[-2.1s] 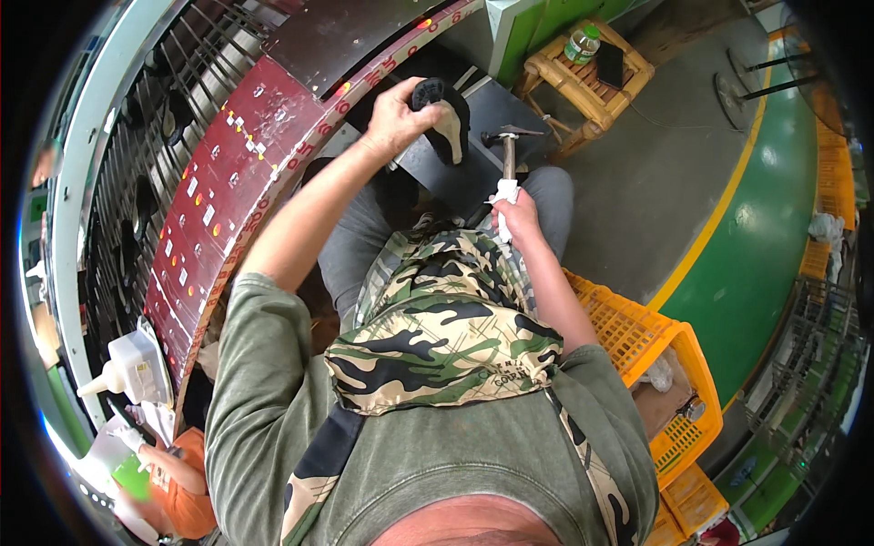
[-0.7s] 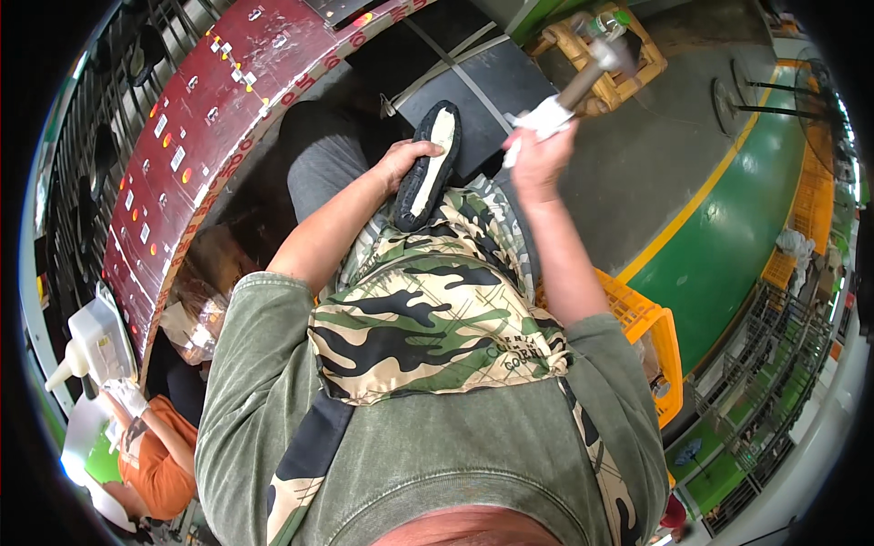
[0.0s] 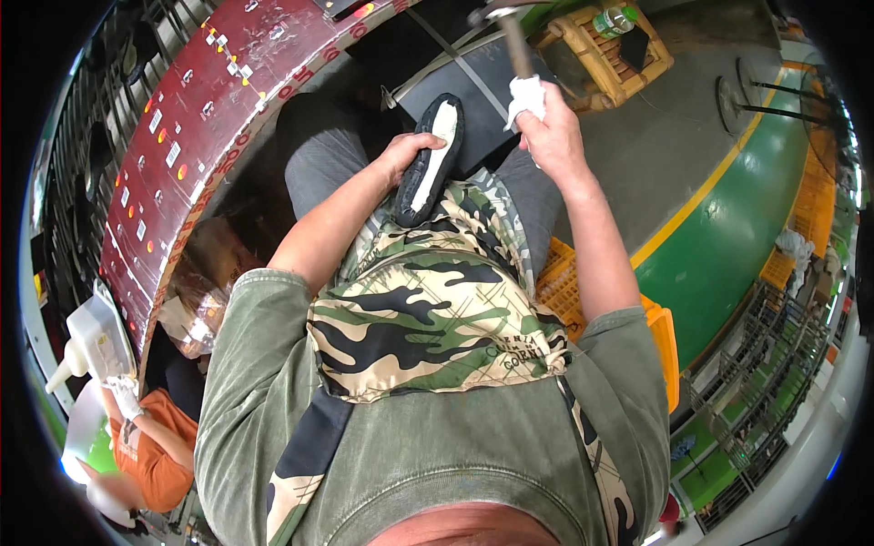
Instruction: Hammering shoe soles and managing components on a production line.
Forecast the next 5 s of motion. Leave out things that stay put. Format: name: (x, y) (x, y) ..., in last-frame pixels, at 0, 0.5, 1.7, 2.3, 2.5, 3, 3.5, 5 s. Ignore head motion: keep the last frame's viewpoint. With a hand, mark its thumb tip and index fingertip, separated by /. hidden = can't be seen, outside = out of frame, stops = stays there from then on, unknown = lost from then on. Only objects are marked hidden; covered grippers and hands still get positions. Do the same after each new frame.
hammer with white-wrapped handle: (522, 68) (539, 98) (485, 111) (489, 129) (509, 110) (491, 111) (489, 129) (488, 113)
black shoe with white sole: (429, 160) (435, 159) (434, 159) (433, 159) (431, 161) (428, 162) (437, 157) (411, 108)
left hand: (441, 143)/(443, 150) (447, 144)/(449, 151) (448, 142)/(449, 151) (446, 145)/(449, 151) (444, 144)/(446, 151) (440, 144)/(443, 150) (451, 140)/(453, 146) (363, 134)/(374, 123)
right hand: (519, 111)/(523, 94) (514, 139)/(522, 120) (498, 146)/(506, 128) (493, 164)/(502, 149) (495, 153)/(501, 140) (488, 154)/(495, 141) (494, 167)/(502, 152) (490, 154)/(502, 141)

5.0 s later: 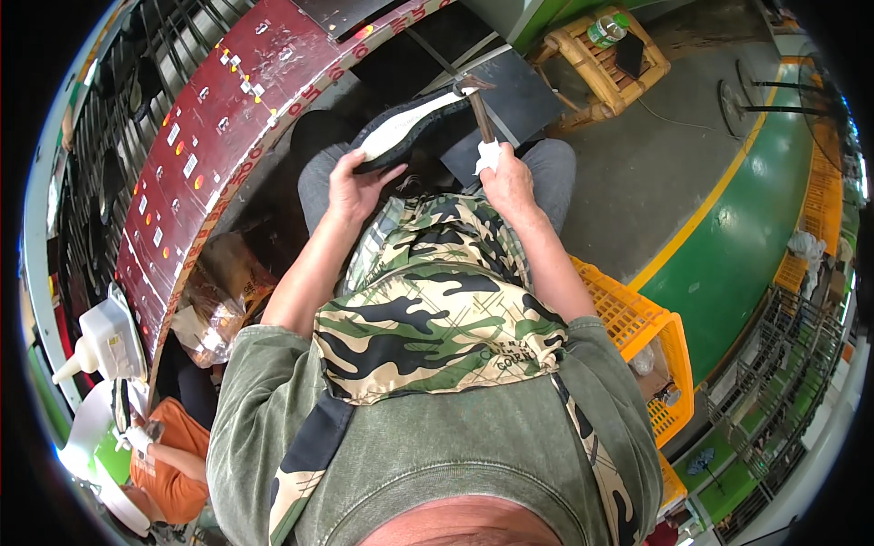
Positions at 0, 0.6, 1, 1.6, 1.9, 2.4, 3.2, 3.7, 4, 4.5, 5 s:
hammer with white-wrapped handle: (485, 127) (496, 117) (477, 117) (530, 100) (514, 95) (491, 125) (493, 93) (483, 116) (474, 130) (499, 114) (480, 130)
left hand: (366, 151)/(376, 141) (395, 170)/(393, 161) (395, 169)/(391, 161) (403, 175)/(396, 163) (399, 173)/(393, 162) (400, 167)/(392, 157) (401, 164)/(392, 154) stops
right hand: (489, 167)/(500, 154) (497, 151)/(512, 139) (489, 155)/(498, 139) (505, 153)/(515, 133) (497, 150)/(510, 128) (497, 164)/(506, 147) (500, 137)/(509, 119) (497, 150)/(506, 131) (488, 168)/(496, 151) (482, 161)/(492, 142) (486, 176)/(491, 161)

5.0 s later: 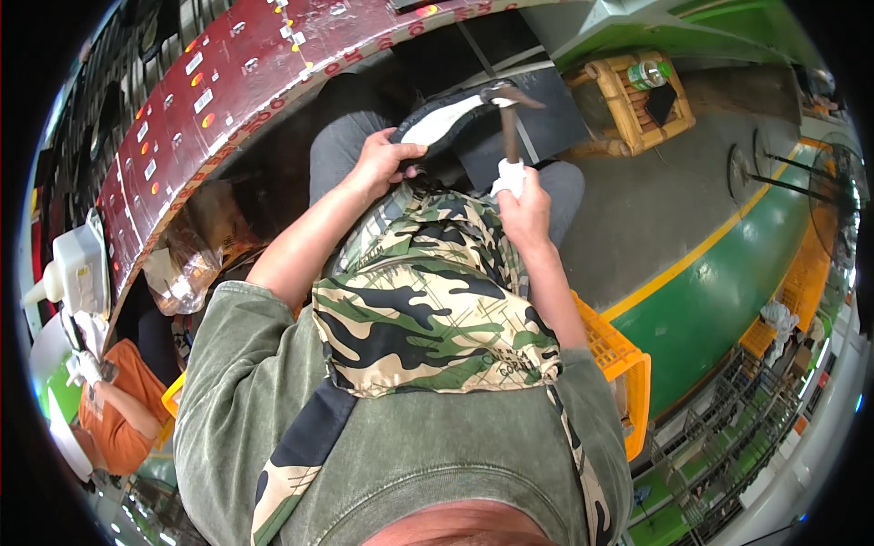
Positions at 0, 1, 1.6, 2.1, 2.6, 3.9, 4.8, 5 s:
hammer with white-wrapped handle: (511, 141) (529, 157) (528, 155) (524, 153) (520, 155) (530, 150) (590, 113) (638, 114)
black shoe with white sole: (448, 119) outside outside stops
black shoe with white sole: hidden outside outside outside outside (483, 94) (518, 84) (515, 83)
left hand: (424, 148)/(420, 138) (299, 70)/(304, 57) outside outside outside (452, 98)/(451, 82) (531, 87)/(539, 64) (530, 81)/(535, 58)
right hand: (504, 187)/(513, 173) (510, 191)/(515, 180) (508, 192)/(514, 177) (503, 187)/(509, 178) (499, 187)/(507, 178) (508, 178)/(513, 169) (600, 166)/(612, 145) (611, 166)/(621, 145)

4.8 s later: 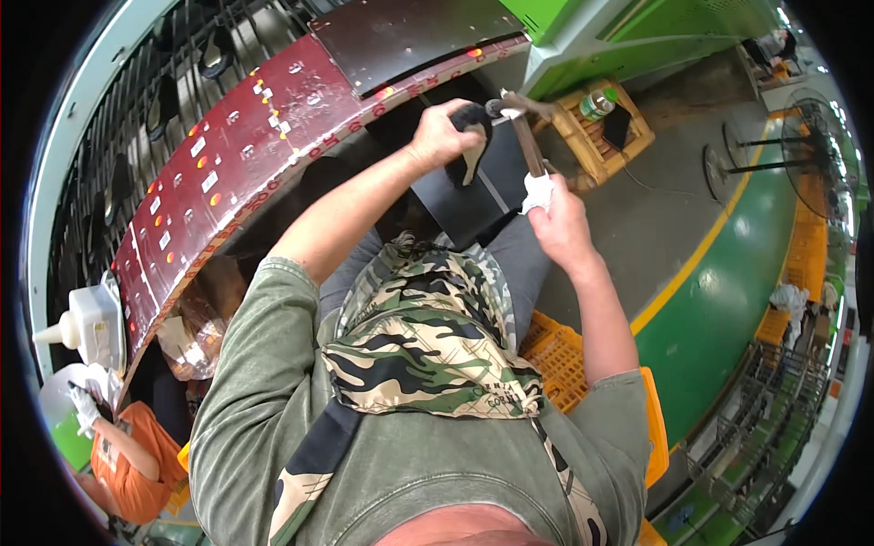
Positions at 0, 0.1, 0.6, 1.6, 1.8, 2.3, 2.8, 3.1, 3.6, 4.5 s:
hammer with white-wrapped handle: (530, 153) (570, 141) (516, 156) (488, 201) (533, 149) (553, 113) (572, 112) (526, 158) (572, 124) (482, 197)
black shoe with white sole: (468, 142) (465, 142) (468, 143) (427, 225) stops
left hand: (481, 142)/(485, 120) (479, 137)/(480, 116) (481, 135)/(479, 117) (440, 211)/(440, 217) (435, 209)/(435, 218) (434, 210)/(436, 222) (437, 208)/(440, 220) stops
right hand: (548, 198)/(555, 176) (556, 195)/(562, 174) (534, 201)/(540, 177) (487, 230)/(489, 220) (518, 189)/(521, 177) (537, 158)/(544, 146) (543, 148)/(554, 138) (520, 194)/(526, 183) (539, 162)/(552, 149) (491, 222)/(500, 212)

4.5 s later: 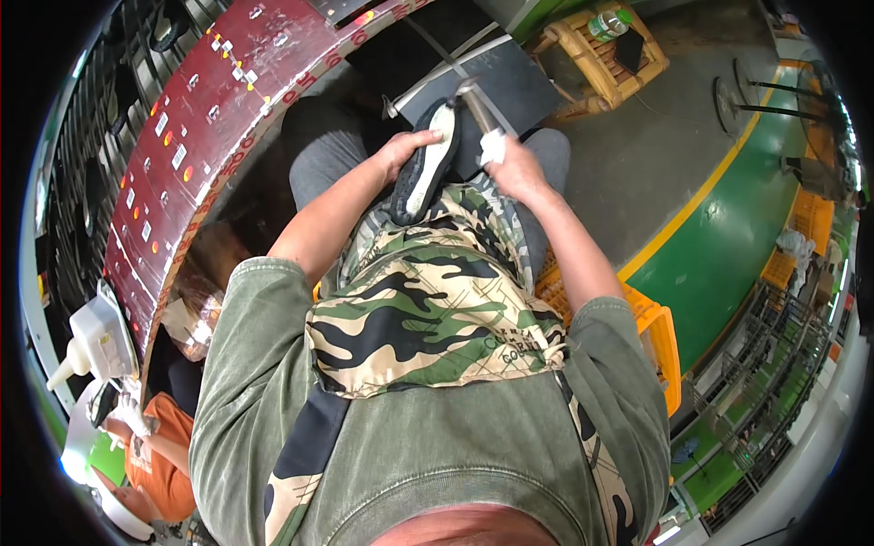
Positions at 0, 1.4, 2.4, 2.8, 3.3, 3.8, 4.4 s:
hammer with white-wrapped handle: (485, 123) (503, 122) (569, 131) (504, 133) (518, 135) (532, 143) (532, 151)
black shoe with white sole: (426, 161) (397, 101) (414, 122) (410, 123) (412, 121) (367, 95) outside
left hand: (438, 137)/(443, 150) (366, 106)/(367, 94) (373, 141)/(373, 134) (373, 141)/(369, 138) (374, 145)/(365, 142) (304, 143)/(312, 126) outside
right hand: (497, 149)/(506, 137) (494, 157)/(508, 143) (522, 155)/(540, 137) (507, 171)/(518, 157) (510, 174)/(521, 150) (515, 175)/(518, 164) (517, 183)/(521, 172)

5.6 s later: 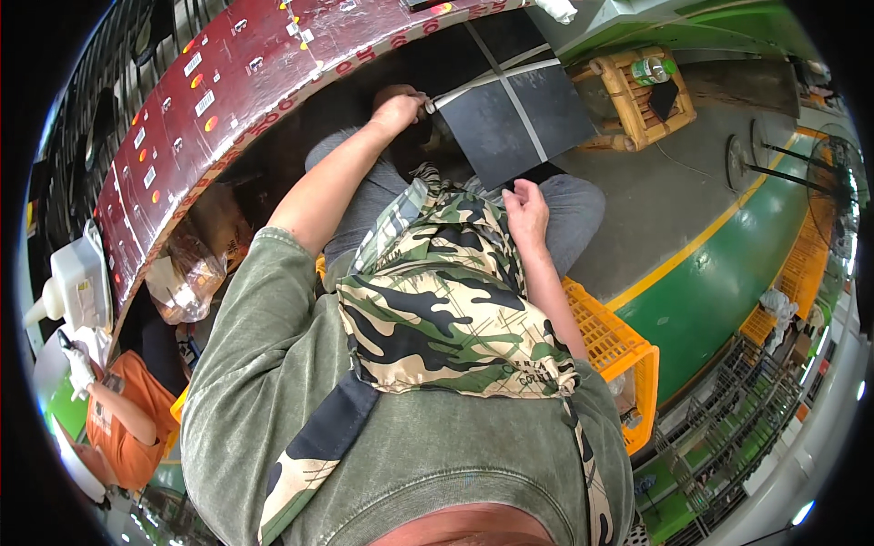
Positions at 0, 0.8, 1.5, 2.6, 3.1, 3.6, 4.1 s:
long grey strap: (509, 93) (525, 85) (525, 84) (531, 82) (499, 53) (530, 36) (519, 63)
left hand: (428, 93)/(423, 103) (431, 146)/(428, 152) (442, 38)/(427, 29) (439, 30)/(429, 20) (440, 49)/(438, 51) (429, 98)/(427, 107) (406, 124)/(403, 119)
right hand: (506, 192)/(518, 181) (516, 124)/(531, 107) (528, 133)/(525, 132) (546, 156)/(550, 155) (461, 82)/(466, 73) (482, 64)/(505, 52) (516, 106)/(525, 101)

